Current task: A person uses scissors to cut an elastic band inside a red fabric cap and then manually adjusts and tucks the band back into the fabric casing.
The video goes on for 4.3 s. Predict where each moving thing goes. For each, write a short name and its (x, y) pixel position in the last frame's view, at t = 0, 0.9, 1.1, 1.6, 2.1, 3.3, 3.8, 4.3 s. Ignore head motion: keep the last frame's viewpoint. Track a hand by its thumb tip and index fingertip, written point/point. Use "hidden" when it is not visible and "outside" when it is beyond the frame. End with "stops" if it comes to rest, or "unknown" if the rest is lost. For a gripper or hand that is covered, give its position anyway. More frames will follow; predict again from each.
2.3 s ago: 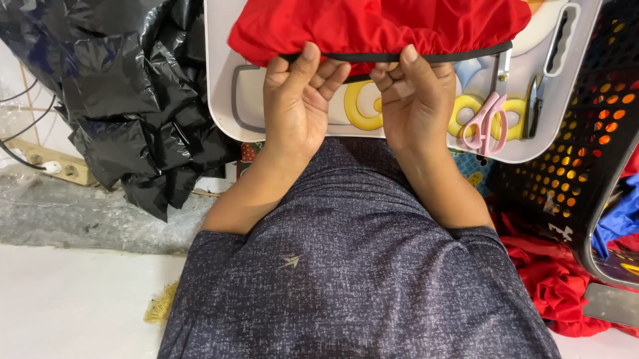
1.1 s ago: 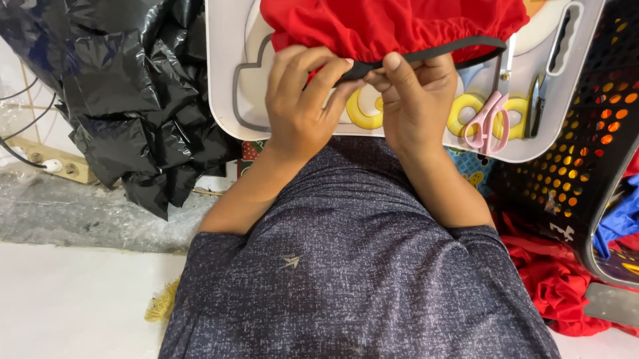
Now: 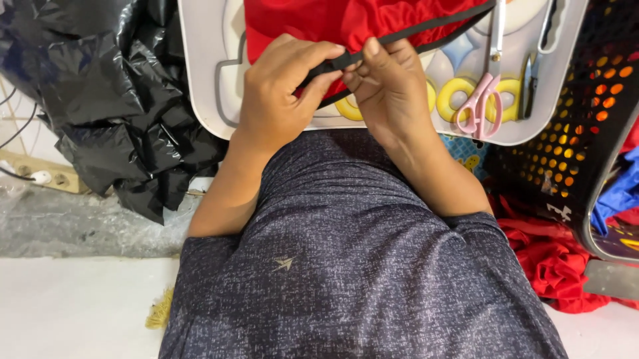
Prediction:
red fabric cap with black elastic band: (354, 22) (361, 24) (361, 23) (346, 35) (348, 39) stops
pink-handled scissors: (492, 72) (493, 71) (494, 69) (557, 83) (454, 86) (410, 95) (427, 90) (405, 96)
left hand: (338, 68)/(342, 52) (314, 32)/(314, 30) (311, 31)/(312, 29) (292, 41)/(299, 39) (314, 52)/(317, 52) (316, 69)/(328, 63) (317, 75)/(324, 66) (316, 80)/(320, 72)
right hand: (368, 45)/(372, 47) (480, 103)/(501, 102) (472, 112)/(491, 109) (520, 113)/(518, 115) (425, 157)/(456, 98) (413, 130)/(441, 118) (415, 133)/(448, 113) (416, 117)/(437, 117)

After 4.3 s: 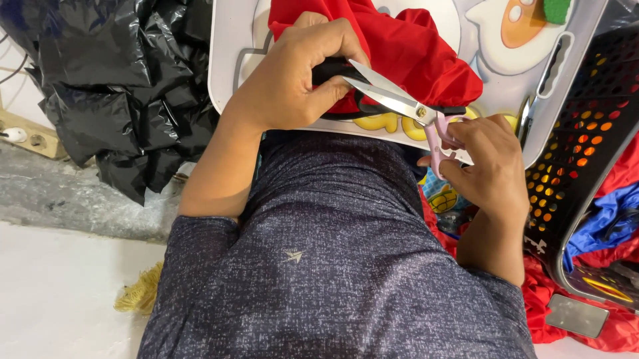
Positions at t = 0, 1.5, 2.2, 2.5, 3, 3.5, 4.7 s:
red fabric cap with black elastic band: (391, 53) (387, 50) (384, 49) (394, 48) (391, 49) (392, 45) (406, 51)
pink-handled scissors: (425, 115) (431, 113) (442, 111) (423, 117) (419, 117) (433, 116) (507, 94)
left hand: (350, 84)/(358, 77) (345, 88)/(353, 85) (351, 78)/(352, 73) (361, 67)/(358, 67) (360, 67)/(360, 66) (361, 69)/(360, 70) (379, 57)/(371, 43)
right hand: (428, 136)/(448, 139) (427, 149)/(459, 136) (422, 152)/(459, 138) (421, 145)/(441, 138) (420, 148)/(435, 139) (415, 144)/(444, 139) (488, 126)/(500, 128)

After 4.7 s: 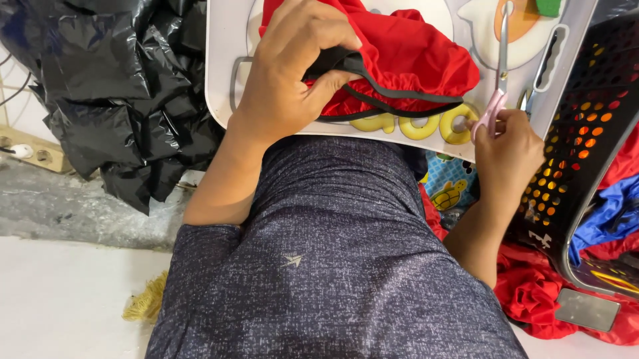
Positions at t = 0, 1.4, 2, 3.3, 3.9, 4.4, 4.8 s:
red fabric cap with black elastic band: (389, 55) (393, 44) (394, 51) (380, 51) (381, 48) (383, 50) (371, 50)
left hand: (363, 62)/(353, 49) (371, 80)/(373, 78) (366, 82)/(368, 82) (364, 93)/(336, 28) (351, 78)/(346, 48) (356, 90)/(336, 49) (340, 76)/(334, 73)
right hand: (483, 122)/(495, 123) (403, 75)/(402, 66) (394, 86)/(395, 72) (414, 69)/(405, 74) (360, 105)/(381, 96) (395, 96)/(396, 97) (378, 95)/(377, 99)

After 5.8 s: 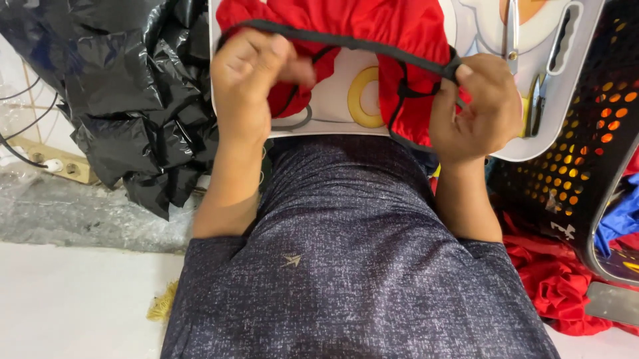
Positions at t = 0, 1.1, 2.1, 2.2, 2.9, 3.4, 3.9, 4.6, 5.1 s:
red fabric cap with black elastic band: (349, 22) (337, 52) (334, 37) (329, 38) (321, 28) (323, 29) (347, 28) (347, 30) (348, 23)
left hand: (284, 42)/(287, 58) (344, 69)/(332, 92) (352, 87)/(341, 79) (362, 102)/(356, 113) (330, 52)/(305, 97) (340, 60)/(347, 69) (315, 57)/(320, 87) (292, 53)/(307, 75) (314, 52)/(327, 72)
right hand: (458, 74)/(466, 74) (423, 75)/(418, 80) (417, 20)/(402, 29) (411, 25)/(399, 28) (395, 58)/(398, 50) (376, 73)/(349, 80) (423, 49)/(382, 67) (439, 49)/(401, 53) (430, 40)/(390, 47)

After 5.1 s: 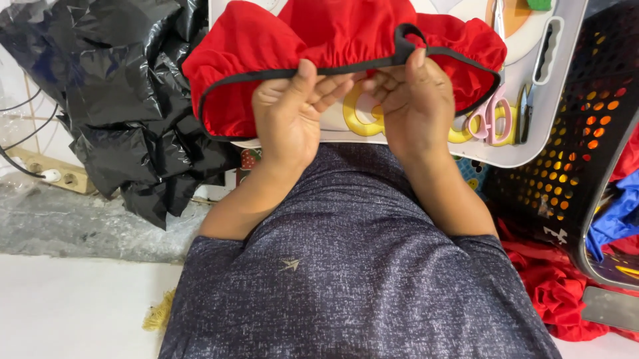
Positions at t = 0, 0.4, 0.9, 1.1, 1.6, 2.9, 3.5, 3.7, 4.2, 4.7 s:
red fabric cap with black elastic band: (341, 40) (347, 33) (340, 34) (343, 42) (357, 44) (357, 48) (352, 32) (341, 21) (342, 31) (346, 38)
left hand: (309, 66)/(322, 85) (306, 66)/(321, 80) (278, 66)/(308, 79) (289, 68)/(299, 109) (301, 69)/(321, 96) (345, 77)/(358, 85) (274, 53)/(286, 91) (243, 40)/(279, 57) (317, 51)/(325, 81) (339, 67)/(320, 109)
right hand: (419, 55)/(381, 61) (347, 51)/(328, 79) (405, 36)/(374, 61) (434, 48)/(403, 70) (459, 48)/(425, 70) (392, 66)/(384, 89) (448, 42)/(421, 91) (457, 29)/(435, 74) (393, 54)/(348, 67) (372, 65)/(373, 67)

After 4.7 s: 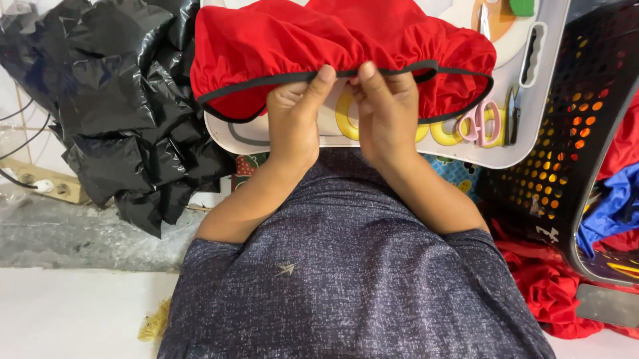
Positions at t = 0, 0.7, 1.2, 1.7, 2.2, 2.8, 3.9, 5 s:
red fabric cap with black elastic band: (337, 42) (343, 38) (338, 29) (301, 51) (322, 46) (322, 50) (317, 57) (322, 59)
left hand: (331, 71)/(313, 113) (274, 63)/(300, 77) (249, 37)/(253, 86) outside/(265, 37) (314, 59)/(337, 88) (283, 61)/(313, 84) (297, 75)/(332, 95) (360, 97)/(338, 125)
right hand: (364, 68)/(365, 70) (424, 43)/(412, 61) (353, 87)/(349, 81) (351, 104)/(371, 90) (430, 65)/(428, 71) (443, 69)/(437, 82) (424, 81)/(418, 87) (369, 88)/(370, 92)

